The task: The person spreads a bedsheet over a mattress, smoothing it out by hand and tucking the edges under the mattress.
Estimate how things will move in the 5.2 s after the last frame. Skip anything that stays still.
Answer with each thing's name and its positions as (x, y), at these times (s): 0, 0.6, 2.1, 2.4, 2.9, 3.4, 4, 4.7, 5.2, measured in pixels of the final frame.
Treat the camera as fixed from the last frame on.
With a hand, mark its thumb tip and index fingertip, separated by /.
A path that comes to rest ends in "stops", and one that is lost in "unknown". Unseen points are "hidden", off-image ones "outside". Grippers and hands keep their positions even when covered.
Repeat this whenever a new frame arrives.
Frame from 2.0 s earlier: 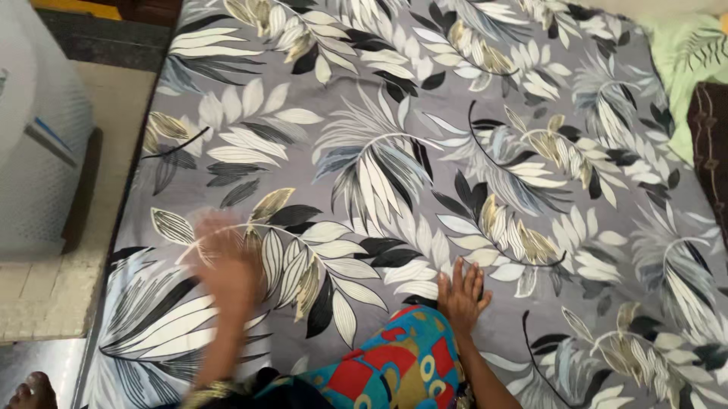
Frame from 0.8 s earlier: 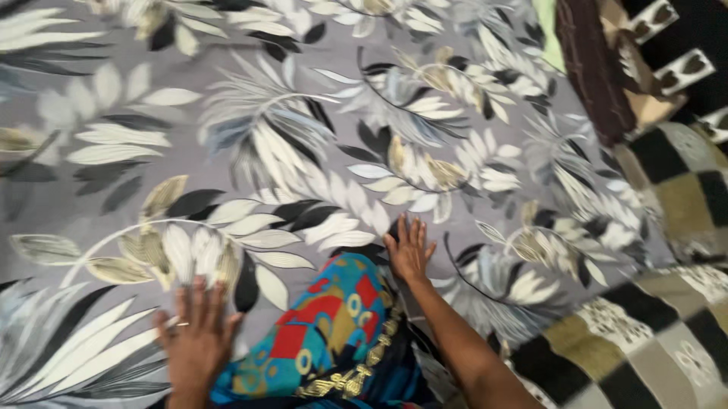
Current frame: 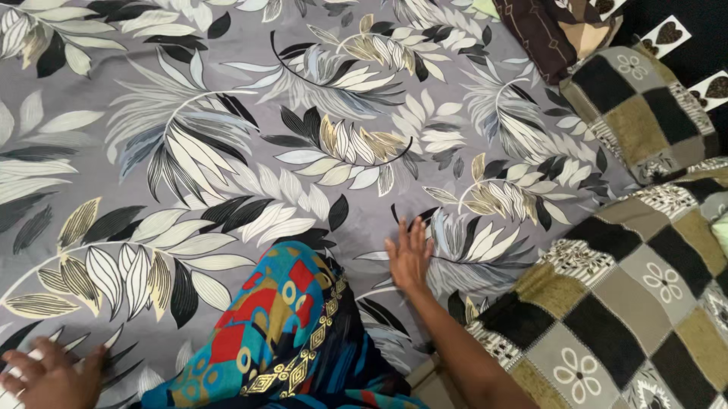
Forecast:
grey leaf-print bedsheet: (279, 170) (252, 156) (191, 136) (155, 134) (157, 137) (144, 133) (140, 136) (170, 130) (133, 127)
left hand: (108, 345)/(40, 341) (207, 293)/(153, 247) (194, 299)/(140, 255) (146, 297)/(107, 262) (153, 213)/(135, 200) outside (52, 278)/outside (33, 252)/outside (30, 250)/outside
right hand: (391, 240)/(410, 219) (460, 214)/(487, 216) (174, 192)/(163, 162) (247, 186)/(245, 158) (244, 184)/(243, 158) (244, 184)/(241, 159) (246, 185)/(243, 159) (233, 164)/(251, 139) outside

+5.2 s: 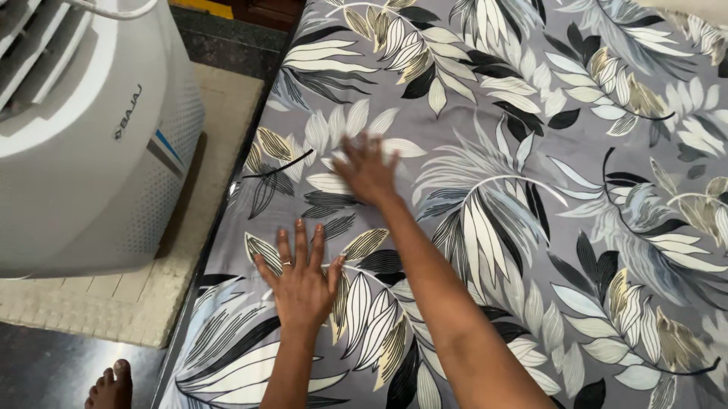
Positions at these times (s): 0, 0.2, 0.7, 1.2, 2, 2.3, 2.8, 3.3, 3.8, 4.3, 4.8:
grey leaf-print bedsheet: (478, 199) (477, 201) (454, 200) (471, 199) (476, 217) (482, 216) (491, 225) (539, 245) (538, 250) (577, 258) (584, 262)
left hand: (339, 258)/(319, 226) (339, 258)/(319, 225) (334, 259)/(314, 227) (335, 262)/(316, 228) (345, 214)/(333, 200) (313, 239)/(288, 206) (282, 239)/(248, 206) (436, 293)/(421, 259) (441, 290)/(425, 255) (473, 342)/(445, 290) (482, 406)/(469, 332)
right hand: (332, 163)/(344, 134) (344, 186)/(365, 157) (298, 167)/(315, 136) (409, 223)/(432, 196) (435, 238)/(449, 216) (435, 238)/(450, 215) (433, 236)/(451, 215) (437, 237)/(460, 214) (681, 349)/(704, 349) (665, 385)/(691, 377) (660, 382)/(684, 375)

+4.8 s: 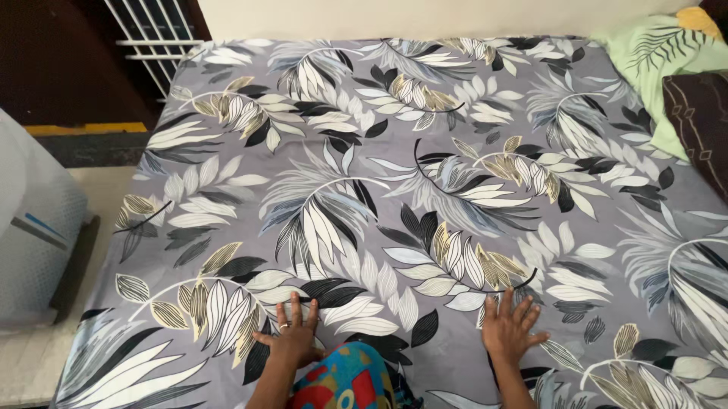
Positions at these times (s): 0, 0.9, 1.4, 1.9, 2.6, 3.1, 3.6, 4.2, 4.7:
grey leaf-print bedsheet: (392, 222) (396, 219) (400, 213) (404, 215) (453, 234) (448, 220) (394, 200) (373, 209) (374, 208)
left hand: (331, 357)/(315, 301) (326, 364)/(315, 302) (300, 353)/(309, 296) (292, 349)/(305, 317) (365, 330)/(373, 282) (377, 328)/(385, 291) (304, 274)/(302, 246) stops
right hand: (490, 299)/(512, 288) (493, 317)/(514, 303) (494, 318)/(515, 302) (506, 325)/(530, 309) outside outside (615, 380)/(655, 394) (349, 219)/(363, 200) (307, 222)/(313, 202)

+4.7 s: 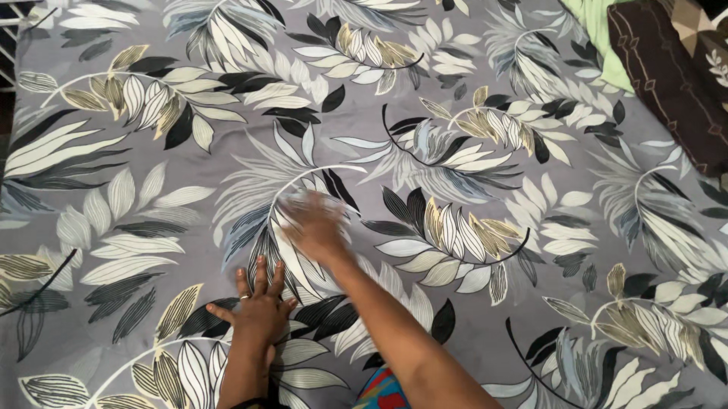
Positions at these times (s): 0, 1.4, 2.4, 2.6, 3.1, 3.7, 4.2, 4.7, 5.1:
grey leaf-print bedsheet: (358, 199) (467, 222) (529, 227) (511, 215) (488, 184) (542, 169) (567, 157) (565, 144) (550, 142)
left hand: (294, 299)/(279, 264) (282, 312)/(289, 297) (503, 296)/(507, 252) (517, 296)/(521, 257) (588, 301)/(606, 272) (496, 118)/(484, 102) (506, 113)/(491, 98) (501, 114)/(487, 101) (494, 119)/(481, 104)
right hand: (282, 234)/(281, 205) outside outside (654, 408)/outside (655, 388)/(695, 396) (646, 376)/(678, 376) (671, 360)/(702, 369) (547, 123)/(560, 117) (632, 191)/(666, 196)

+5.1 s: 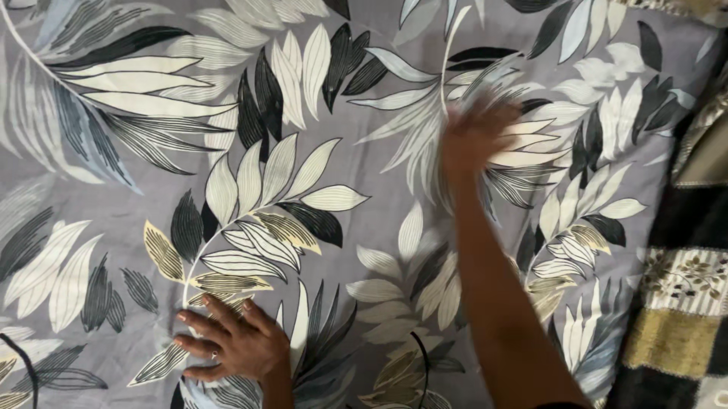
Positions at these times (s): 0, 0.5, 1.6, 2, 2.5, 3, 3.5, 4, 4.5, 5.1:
grey leaf-print bedsheet: (324, 204) (314, 213) (251, 238) (263, 248) (325, 240) (347, 240) (376, 238) (378, 246) (317, 254) (163, 318)
right hand: (451, 109)/(492, 90) (297, 187)/(302, 145) (211, 225)/(214, 169) (102, 314)/(76, 267) (437, 218)/(465, 186) (617, 269)/(649, 269) (625, 158)/(650, 146) (588, 313)/(607, 299) (459, 234)/(481, 214) (275, 175)/(298, 137)

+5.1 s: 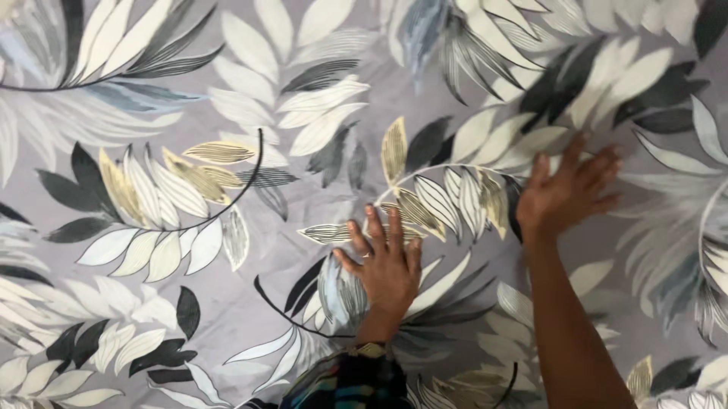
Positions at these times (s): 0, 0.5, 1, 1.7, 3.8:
grey leaf-print bedsheet: (358, 199) (336, 192) (327, 167) (336, 117) (292, 31)
left hand: (416, 240)/(392, 209) (181, 131)/(138, 129) (313, 56)/(281, 3) outside outside

